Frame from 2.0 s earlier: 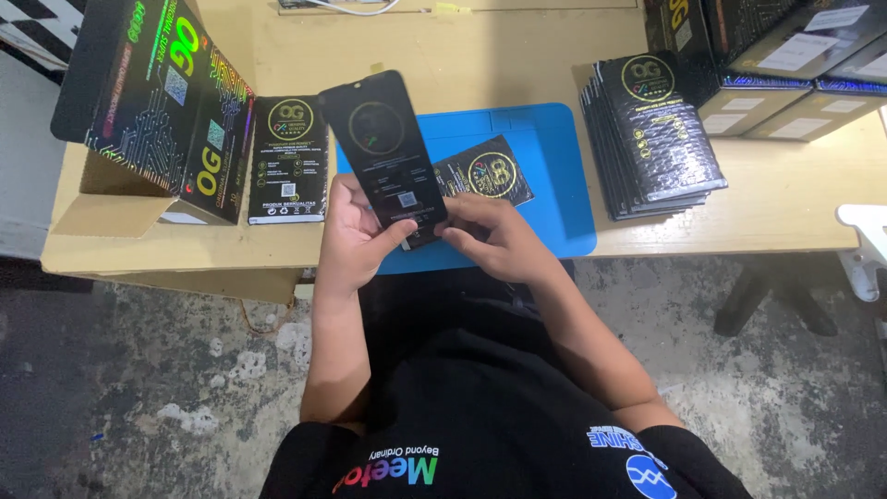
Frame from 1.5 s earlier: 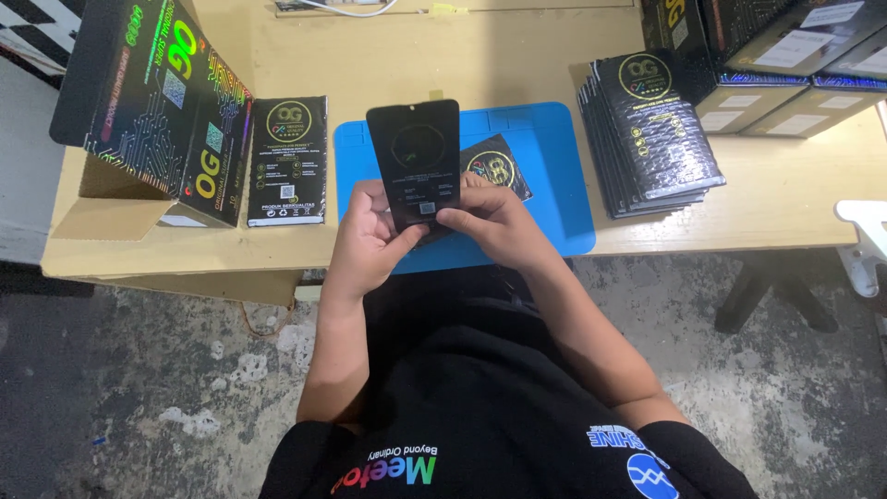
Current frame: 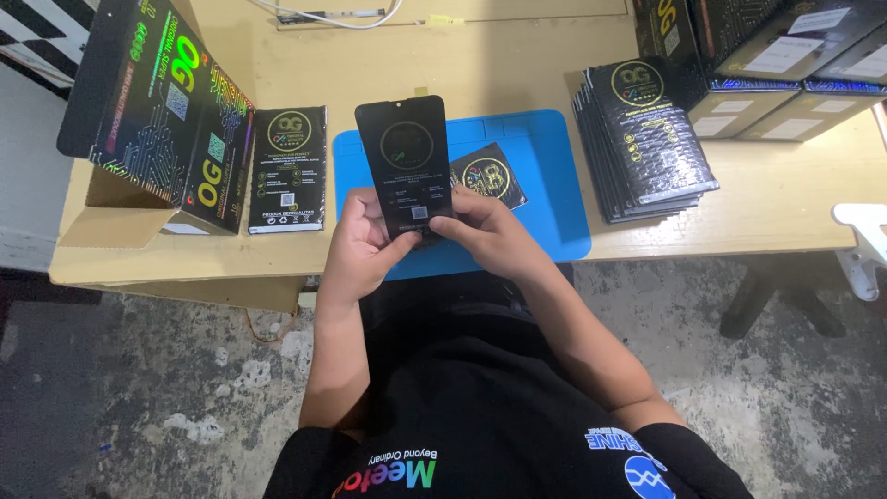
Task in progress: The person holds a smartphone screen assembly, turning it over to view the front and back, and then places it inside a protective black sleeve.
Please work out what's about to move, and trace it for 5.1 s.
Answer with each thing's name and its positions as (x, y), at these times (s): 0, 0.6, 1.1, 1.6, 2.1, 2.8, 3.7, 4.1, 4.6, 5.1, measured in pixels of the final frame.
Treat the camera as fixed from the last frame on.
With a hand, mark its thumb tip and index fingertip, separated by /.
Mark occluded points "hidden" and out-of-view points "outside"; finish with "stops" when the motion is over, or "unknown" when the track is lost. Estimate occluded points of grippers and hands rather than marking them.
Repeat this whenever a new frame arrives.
smartphone screen assembly: (407, 168) (395, 166) (401, 164) (413, 168) (418, 168) (420, 170) (411, 230) (410, 235) (467, 160) (451, 147)
left hand: (413, 236)/(391, 201) (413, 235)/(386, 200) (411, 231)/(385, 197) (416, 233)/(393, 199) (421, 233)/(397, 200) (421, 235)/(398, 203) (357, 204)/(369, 206) (339, 209)/(364, 213) (432, 231)/(414, 179) (441, 210)/(449, 148)
right hand: (423, 216)/(421, 227) (424, 213)/(406, 215) (457, 196)/(419, 202) (442, 203)/(413, 196) (442, 209)/(425, 185) (445, 208)/(428, 190) (439, 244)/(446, 252) (443, 245)/(443, 251) (478, 202)/(464, 180) (447, 229)/(451, 174)

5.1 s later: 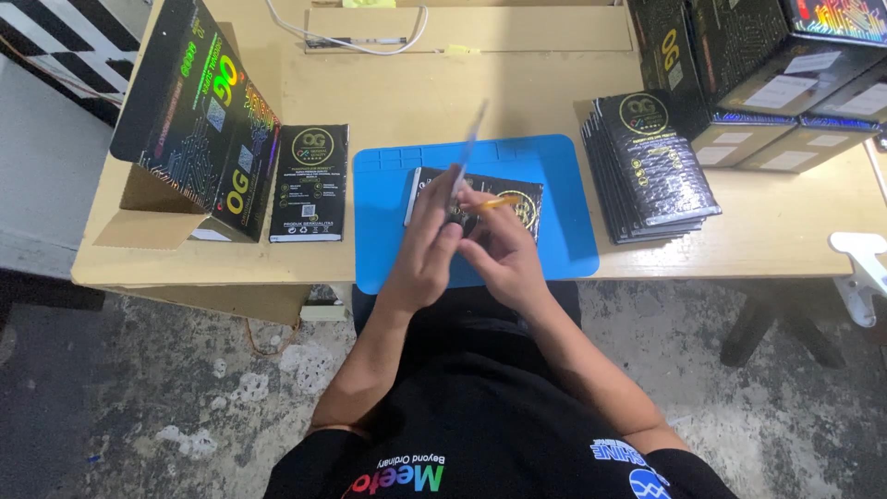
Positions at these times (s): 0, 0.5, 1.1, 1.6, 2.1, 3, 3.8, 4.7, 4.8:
smartphone screen assembly: (463, 164) (393, 162) (393, 168) (394, 169) (395, 167) (390, 166) (363, 168) (423, 179) (424, 179)
left hand: (451, 222)/(460, 165) (409, 248)/(380, 165) (411, 261)/(380, 170) (415, 257)/(382, 170) (415, 253)/(383, 169) (416, 247)/(379, 169) (413, 241)/(356, 170) (453, 248)/(414, 174) (456, 250)/(418, 174)
right hand: (455, 241)/(461, 189) (432, 272)/(414, 248) (441, 270)/(420, 248) (446, 260)/(426, 244) (445, 264)/(426, 250) (438, 289)/(414, 268) (465, 282)/(448, 292) (463, 278)/(458, 254) (463, 278)/(457, 254)

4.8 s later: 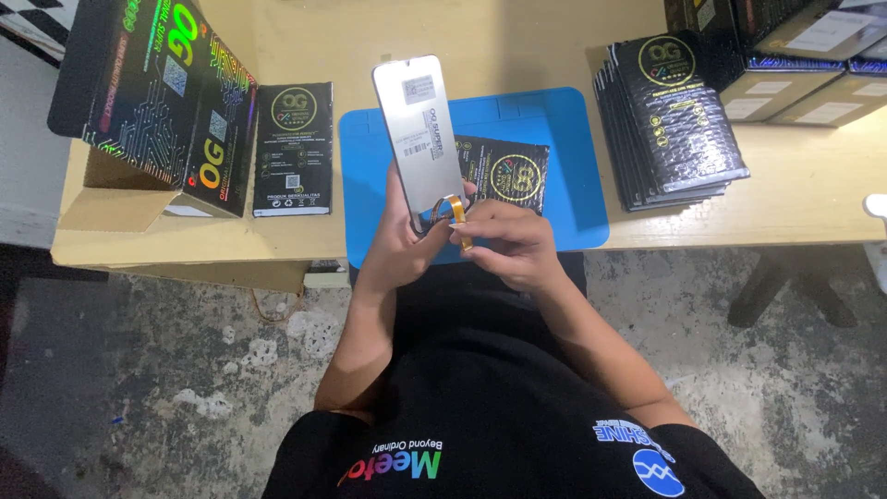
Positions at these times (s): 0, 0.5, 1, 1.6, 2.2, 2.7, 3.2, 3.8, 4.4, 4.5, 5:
smartphone screen assembly: (420, 143) (429, 146) (423, 138) (439, 142) (425, 150) (430, 146) (458, 168) (499, 223) (501, 237) (502, 238) (497, 221)
left hand: (456, 221)/(414, 137) (440, 217)/(418, 140) (446, 218)/(423, 143) (453, 212)/(439, 145) (433, 214)/(404, 143) (444, 224)/(415, 132) (455, 244)/(441, 143) (455, 276)/(483, 196) (452, 285)/(490, 210) (451, 284)/(495, 205) (457, 272)/(487, 197)
right hand: (464, 252)/(457, 226) (464, 250)/(452, 239) (445, 226)/(491, 143) (426, 233)/(481, 143) (433, 234)/(475, 161) (463, 238)/(469, 201) (479, 261)/(469, 262) (561, 214)/(580, 179) (598, 215)/(557, 179) (594, 217)/(553, 173) (579, 201)/(558, 162)

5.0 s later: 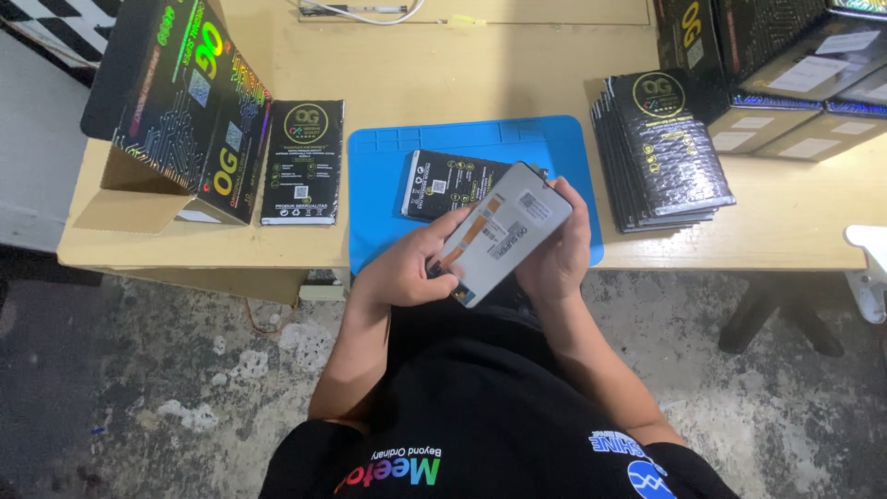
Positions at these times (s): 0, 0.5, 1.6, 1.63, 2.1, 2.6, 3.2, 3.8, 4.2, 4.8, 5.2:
smartphone screen assembly: (500, 233) (492, 205) (508, 188) (507, 188) (508, 192) (500, 203) (471, 245) (472, 240) (480, 229) (479, 225) (484, 221)
left hand: (460, 281)/(492, 210) (469, 269)/(479, 189) (498, 276)/(503, 194) (498, 276)/(505, 198) (502, 279)/(514, 235) (492, 292)/(503, 285) (455, 252)/(463, 238) (473, 276)/(457, 208) (475, 280)/(458, 205) (461, 248)/(449, 200) (466, 256)/(453, 203)
right hand: (579, 216)/(560, 179) (537, 203)/(558, 156) (509, 200)/(532, 153) (508, 200)/(531, 151) (509, 208)/(529, 160) (500, 215)/(517, 153) (475, 255)/(471, 174) (480, 249)/(479, 169) (481, 238)/(493, 159) (478, 236)/(497, 159) (480, 230)/(506, 154)

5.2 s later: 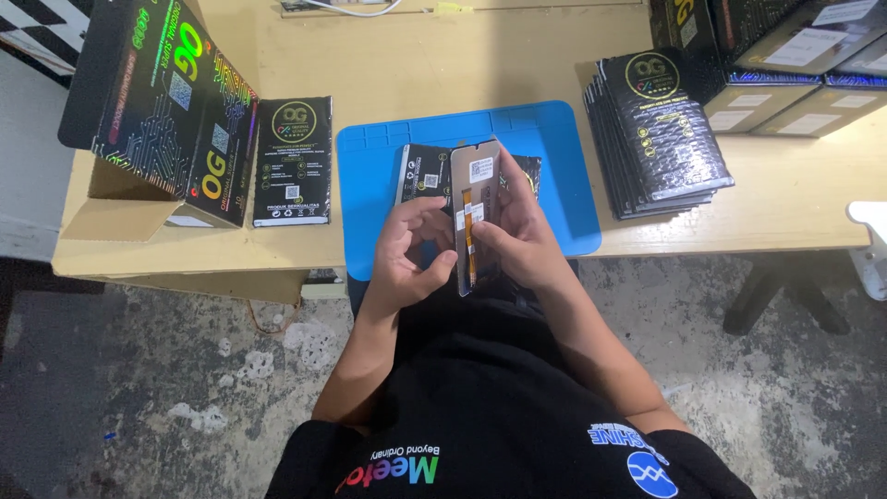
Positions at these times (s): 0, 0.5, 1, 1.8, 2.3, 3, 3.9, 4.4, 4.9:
smartphone screen assembly: (477, 215) (478, 212) (481, 205) (481, 204) (479, 204) (481, 206) (457, 243) (448, 257) (474, 230)
left hand: (460, 252)/(444, 198) (456, 241)/(450, 206) (449, 232)/(454, 208) (448, 225)/(453, 208) (449, 222)/(453, 207) (448, 234)/(445, 227) (421, 228)/(412, 192) (396, 222)/(403, 222) (463, 270)/(467, 252)
right hand: (473, 224)/(496, 145) (472, 222)/(497, 142) (474, 217)/(519, 139) (471, 214)/(523, 135) (468, 216)/(516, 136) (475, 215)/(506, 141) (458, 258)/(460, 169) (453, 273)/(444, 181) (475, 238)/(488, 154)

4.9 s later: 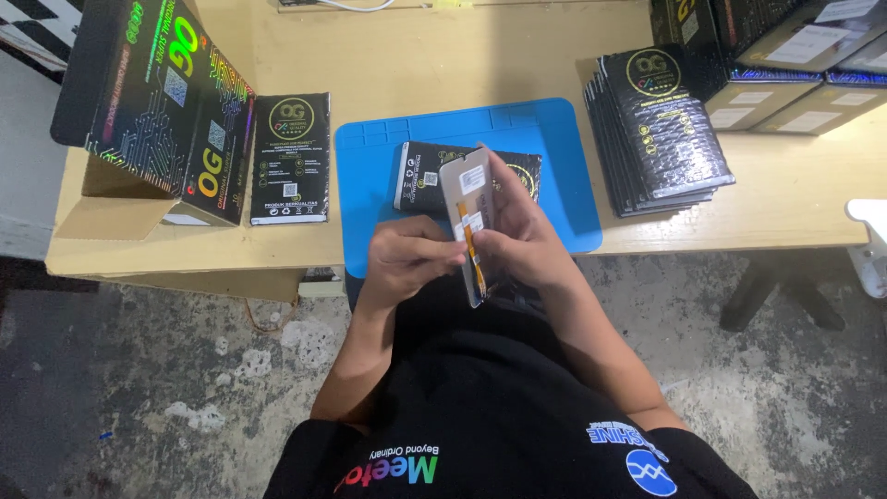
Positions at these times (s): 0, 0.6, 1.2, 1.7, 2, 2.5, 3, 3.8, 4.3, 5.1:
smartphone screen assembly: (473, 225) (508, 180) (503, 174) (469, 140) (457, 133) (462, 141) (464, 148) (474, 154) (492, 167) (596, 140)
left hand: (461, 265)/(465, 247) (474, 265)/(494, 252) (467, 228)/(472, 220) (449, 205)/(450, 193) (435, 206)/(421, 169) (431, 211)/(412, 173) (449, 218)/(425, 190) (463, 220)/(457, 205) (467, 238)/(462, 217) (488, 230)/(459, 136)
right hand: (474, 233)/(487, 148) (503, 193)/(520, 137) (544, 182)/(520, 124) (510, 193)/(520, 120) (497, 213)/(526, 127) (479, 214)/(469, 171) (470, 197)/(453, 182) (502, 181)/(472, 184) (490, 208)/(479, 201) (575, 184)/(568, 161)

